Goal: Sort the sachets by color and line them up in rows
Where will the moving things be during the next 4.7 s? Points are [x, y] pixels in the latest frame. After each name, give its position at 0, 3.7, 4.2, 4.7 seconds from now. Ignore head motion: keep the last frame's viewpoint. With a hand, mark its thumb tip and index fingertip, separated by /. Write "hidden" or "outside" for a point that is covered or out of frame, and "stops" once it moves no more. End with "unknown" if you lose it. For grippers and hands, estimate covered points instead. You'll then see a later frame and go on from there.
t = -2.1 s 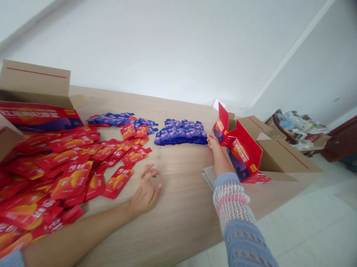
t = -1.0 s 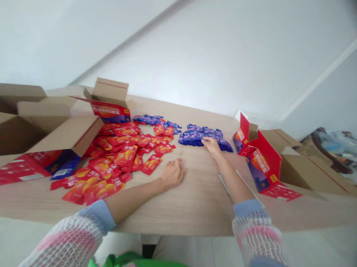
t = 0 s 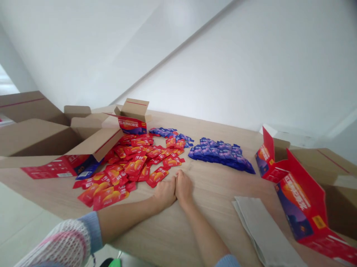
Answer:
right hand: [179, 178]/[177, 175] [178, 186]/[173, 187] [181, 183]/[177, 183] [181, 182]/[178, 181]

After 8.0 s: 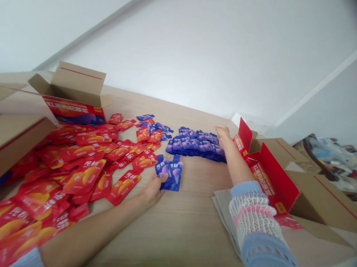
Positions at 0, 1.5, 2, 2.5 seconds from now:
purple sachet: [175, 174] hidden hidden [203, 137]
left hand: [172, 177]/[171, 171] [165, 177]/[166, 172] [166, 178]/[167, 175] [163, 174]/[164, 171]

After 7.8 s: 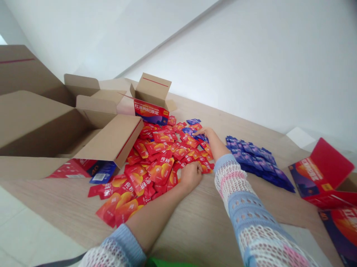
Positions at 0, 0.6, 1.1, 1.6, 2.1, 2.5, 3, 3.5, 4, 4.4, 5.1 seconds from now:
purple sachet: hidden hidden [221, 142] [210, 179] [222, 184] [225, 195] [231, 192] [253, 187] [276, 183] [261, 196] [284, 203]
purple sachet: hidden hidden [211, 150] [229, 203] [226, 228] [226, 228] [226, 228] [214, 197] [224, 190] [225, 192] [228, 193]
left hand: [197, 171]/[201, 172] [196, 167]/[198, 165] [194, 149]/[207, 160] [214, 189]/[212, 170] [226, 190]/[226, 188] [228, 191]/[225, 198] [223, 188]/[221, 179] [239, 228]/[229, 192] [227, 214]/[226, 191] [226, 214]/[223, 189] [229, 215]/[225, 191]

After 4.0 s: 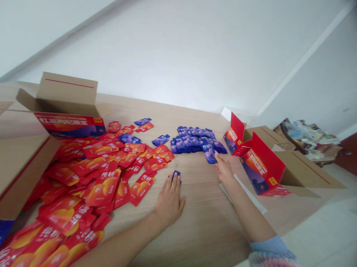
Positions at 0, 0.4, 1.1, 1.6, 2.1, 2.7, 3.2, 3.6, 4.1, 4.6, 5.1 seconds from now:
folded pale grey cloth: [245, 194] [245, 194] [245, 194] [245, 194] [245, 194] [251, 198] [259, 205] [264, 209] stops
purple sachet: [211, 154] [208, 167] [223, 165] [228, 161] [231, 164] stops
purple sachet: [176, 179] [177, 179] [180, 179] [180, 179] [180, 180] [176, 182] [175, 178] [181, 187] [214, 162] [222, 159] [217, 162]
left hand: [184, 197]/[180, 178] [183, 197]/[178, 177] [185, 197]/[180, 178] [185, 197]/[180, 178] [185, 197]/[180, 179] [184, 196]/[176, 176] [174, 187]/[166, 167] [180, 187]/[170, 174] [179, 184]/[172, 177] [178, 187]/[177, 181] [183, 191]/[181, 181]
right hand: [214, 153]/[211, 154] [211, 168]/[212, 165] [230, 166]/[231, 167] [233, 163]/[234, 163] [235, 167]/[237, 165] [231, 193]/[232, 181] [242, 198]/[239, 188] [208, 190]/[202, 185] [224, 161]/[219, 166] [229, 163]/[232, 162] [217, 166]/[229, 161]

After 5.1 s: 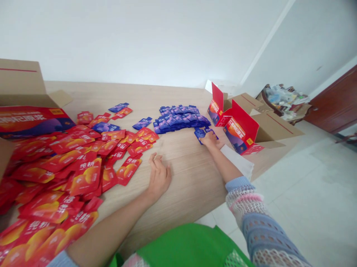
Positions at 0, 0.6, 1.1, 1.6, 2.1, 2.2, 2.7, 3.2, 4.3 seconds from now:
purple sachet: [200, 136] [196, 142] [202, 138] [203, 136] stops
purple sachet: [103, 128] [103, 128] [103, 128] [103, 128] [103, 128] [103, 128] [105, 128] [107, 128] [192, 141]
left hand: [168, 165]/[165, 158] [166, 168]/[165, 158] [165, 172]/[166, 160] [165, 171]/[167, 160] [164, 171]/[164, 160] [162, 170]/[161, 159] [108, 120]/[109, 114] [111, 132]/[109, 125] [187, 145]/[182, 141]
right hand: [201, 139]/[212, 133] [197, 147]/[200, 139] [199, 144]/[203, 140] [202, 141]/[207, 135] [194, 145]/[199, 141] [183, 154]/[186, 148] [175, 161]/[172, 160] [176, 161]/[172, 161] [196, 137]/[193, 142]

